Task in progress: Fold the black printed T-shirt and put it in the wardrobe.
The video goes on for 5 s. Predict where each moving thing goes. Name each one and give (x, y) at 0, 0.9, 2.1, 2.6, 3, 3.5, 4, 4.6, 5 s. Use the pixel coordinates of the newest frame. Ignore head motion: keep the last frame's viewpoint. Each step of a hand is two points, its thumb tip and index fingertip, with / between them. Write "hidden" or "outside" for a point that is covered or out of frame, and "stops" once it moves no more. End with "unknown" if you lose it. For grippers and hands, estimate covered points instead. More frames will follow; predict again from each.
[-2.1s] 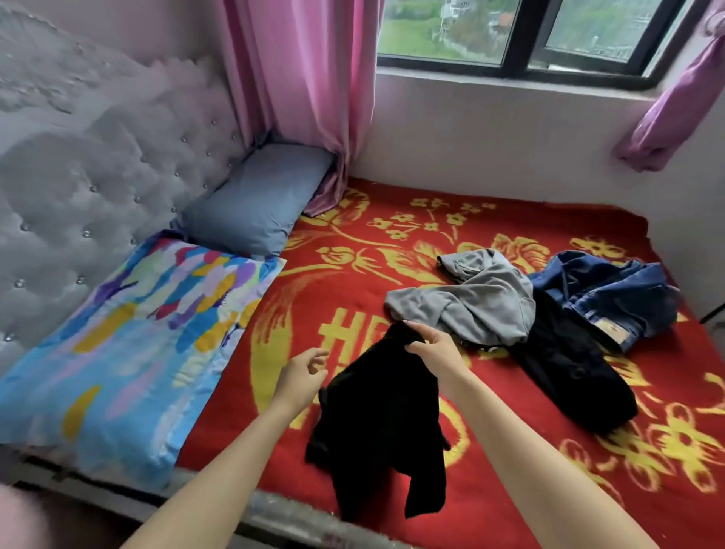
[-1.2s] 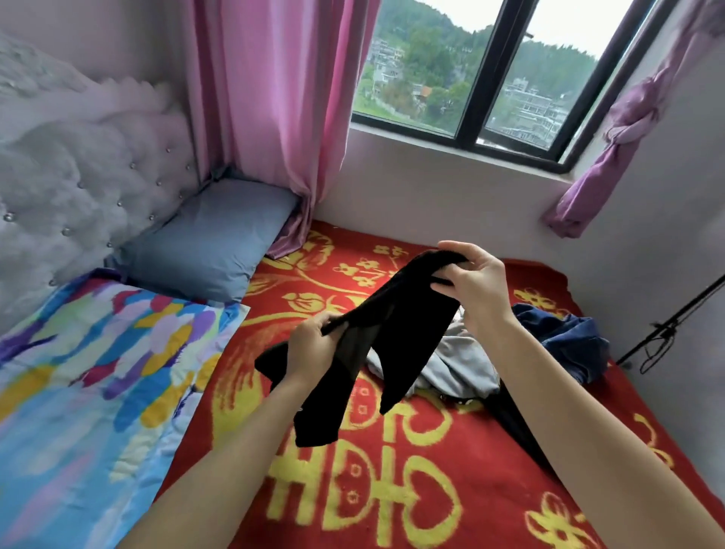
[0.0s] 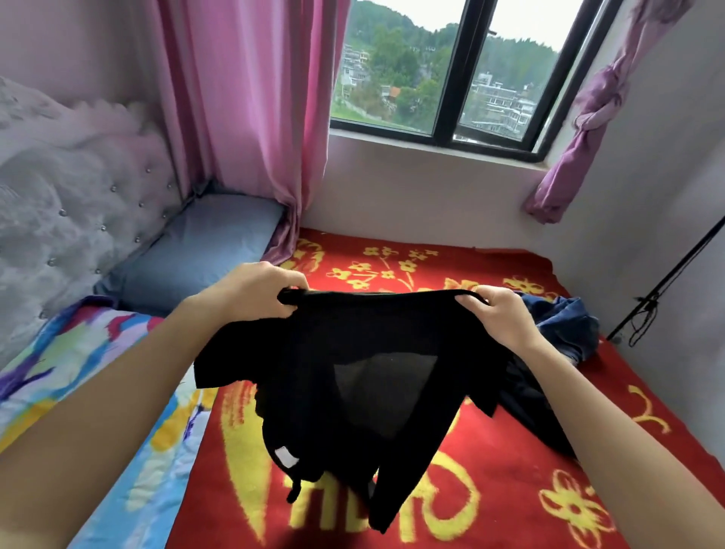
black printed T-shirt: (362, 385) (376, 408) (376, 461) (414, 401) (430, 404) (536, 537) outside (341, 393) (333, 423)
left hand: (294, 303)/(306, 295) (367, 387)/(346, 356) (377, 404)/(388, 393) (364, 408)/(368, 410) (317, 328)/(327, 332) (254, 366)/(243, 310) (259, 439)/(258, 439) (285, 289)/(273, 287) (272, 473)/(235, 461)
right hand: (457, 292)/(468, 310) (397, 275)/(395, 276) (393, 390)/(389, 396) (484, 271)/(480, 275) (595, 272)/(584, 270) outside (509, 424)/(530, 446) (405, 297)/(409, 303) (394, 453)/(412, 437)

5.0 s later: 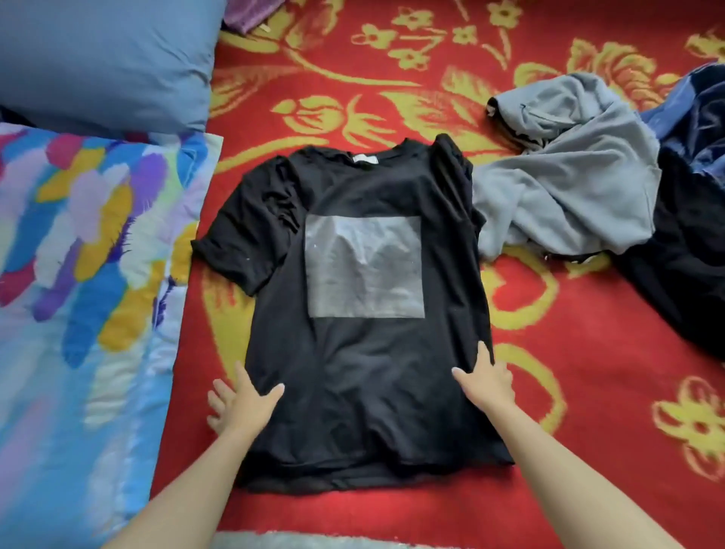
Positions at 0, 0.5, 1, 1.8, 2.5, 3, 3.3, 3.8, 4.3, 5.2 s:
black printed T-shirt: (365, 317) (367, 315) (374, 327) (365, 388) (365, 393) (368, 377) (370, 363) (376, 354) (395, 334) (378, 345)
left hand: (281, 381)/(232, 361) (254, 460)/(230, 450) (227, 491)/(215, 469) outside (280, 473)/(276, 452) (344, 329)/(343, 303) (370, 302)/(366, 277) (373, 263)/(368, 270) (435, 221)/(447, 221) (416, 302)/(412, 270)
right hand: (455, 366)/(484, 341) (488, 447)/(509, 424) (541, 456)/(540, 460) outside (480, 469)/(478, 458) (473, 281)/(482, 279) (459, 262)/(481, 246) (421, 315)/(418, 297) (451, 259)/(462, 235) (501, 267)/(507, 258)

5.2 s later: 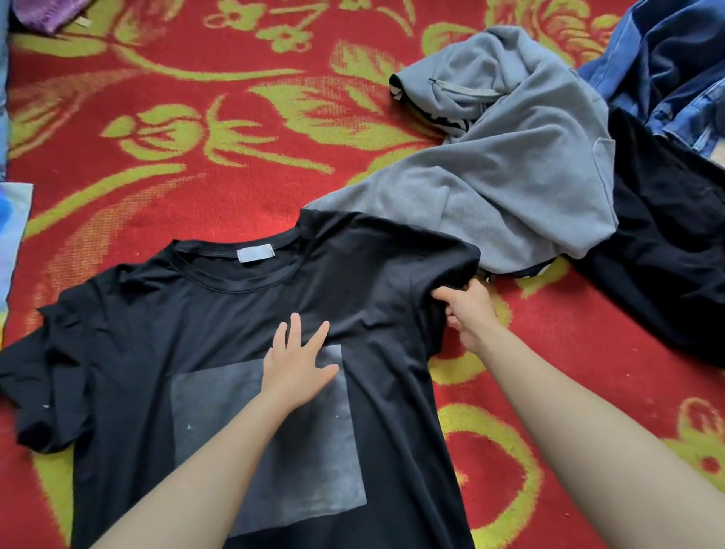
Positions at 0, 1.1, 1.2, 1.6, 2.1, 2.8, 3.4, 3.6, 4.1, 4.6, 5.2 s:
black printed T-shirt: (278, 441) (277, 441) (278, 443) (278, 439) (277, 448) (284, 445) (281, 453) (285, 462) (278, 466) (281, 469) (264, 469)
left hand: (331, 360)/(324, 315) (334, 365)/(327, 317) (334, 365)/(327, 318) (333, 366)/(325, 316) (336, 361)/(326, 319) (299, 315)/(297, 299) (322, 357)/(279, 320) (309, 350)/(263, 318) (295, 330)/(266, 324) (276, 373)/(237, 350) (59, 404)/(13, 429)
right hand: (432, 295)/(439, 283) (537, 259)/(549, 281) (541, 264)/(555, 283) (496, 328)/(544, 335) (496, 307)/(504, 300) (400, 407)/(391, 358) (389, 416)/(368, 386) (383, 391)/(380, 393) (359, 387)/(358, 392) (358, 393)/(372, 354) (271, 451)/(274, 400)

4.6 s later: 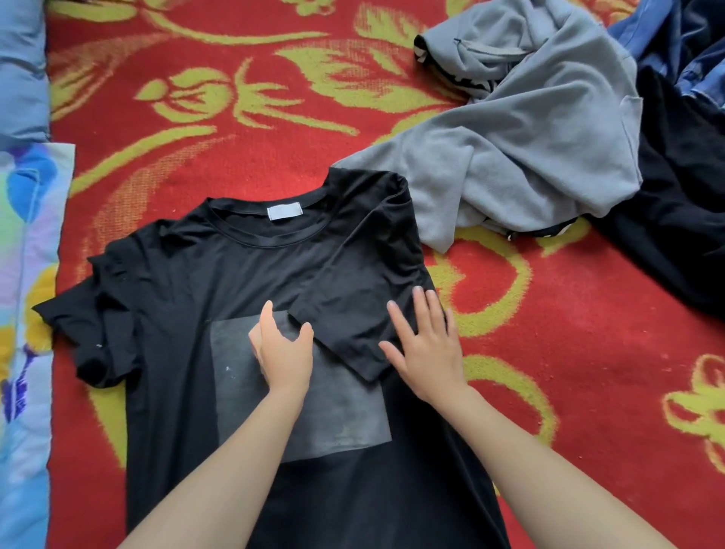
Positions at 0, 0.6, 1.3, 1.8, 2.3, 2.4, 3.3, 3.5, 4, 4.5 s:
black printed T-shirt: (312, 408) (294, 410) (273, 422) (292, 409) (292, 389) (293, 378) (301, 359) (300, 358) (282, 388) (301, 468)
left hand: (304, 323)/(268, 302) (109, 346)/(66, 369) (154, 325)/(147, 296) (197, 392)/(193, 350) (132, 273)/(121, 242) (138, 264)/(124, 233) (195, 229)/(185, 195) (188, 208)/(190, 208) (142, 227)/(138, 222) (173, 445)/(177, 448)
right hand: (383, 341)/(395, 308) (301, 393)/(302, 350) (298, 392)/(304, 349) (296, 393)/(303, 352) (392, 198)/(399, 171) (388, 193)/(397, 158) (392, 181)/(394, 172) (392, 179)/(396, 189) (432, 211)/(427, 207) (464, 405)/(451, 395)

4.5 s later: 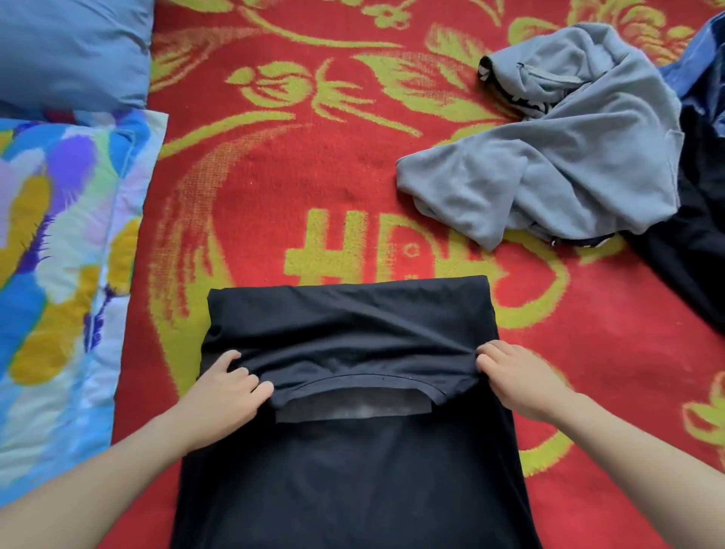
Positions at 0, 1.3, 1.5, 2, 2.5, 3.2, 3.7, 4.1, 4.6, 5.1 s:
black printed T-shirt: (353, 424) (355, 415) (359, 394) (363, 448) (363, 461) (367, 449) (367, 445) (365, 406) (362, 434) (359, 425)
left hand: (244, 387)/(241, 393) (225, 293)/(230, 295) (212, 255)/(219, 253) (189, 381)/(206, 361) (225, 475)/(214, 437) (195, 337)/(197, 329) (228, 343)/(232, 336) (193, 361)/(195, 346) (223, 502)/(239, 445) (161, 427)/(154, 395)
right hand: (503, 389)/(492, 379) (476, 284)/(470, 283) (490, 247)/(489, 249) (532, 379)/(535, 356) (496, 468)/(511, 434) (512, 333)/(512, 331) (478, 352)/(497, 348) (509, 345)/(520, 336) (489, 516)/(493, 479) (521, 402)/(529, 376)

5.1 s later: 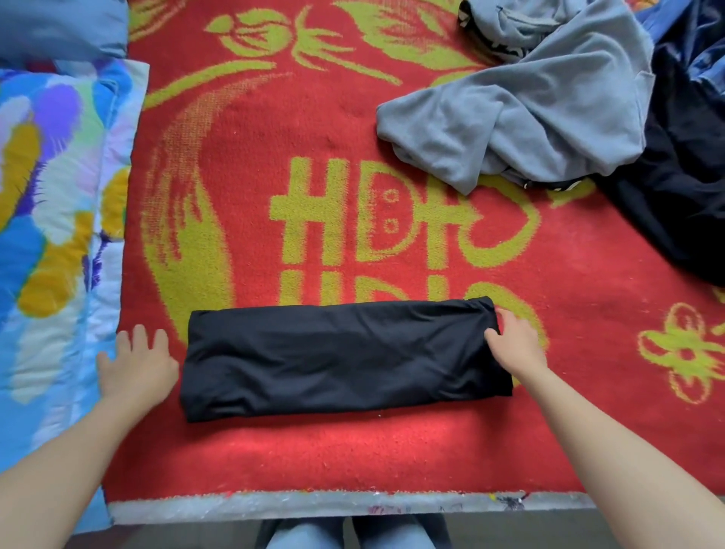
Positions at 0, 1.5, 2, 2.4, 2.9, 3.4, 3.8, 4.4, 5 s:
black printed T-shirt: (346, 358) (274, 357) (278, 354) (266, 358) outside hidden hidden hidden outside
left hand: (162, 355)/(154, 330) (223, 464)/(246, 387) (253, 419)/(271, 374) (238, 392)/(256, 368) outside unknown
right hand: (491, 330)/(500, 309) (309, 471)/(299, 411) (331, 395)/(304, 372) (317, 376)/(289, 368) outside unknown

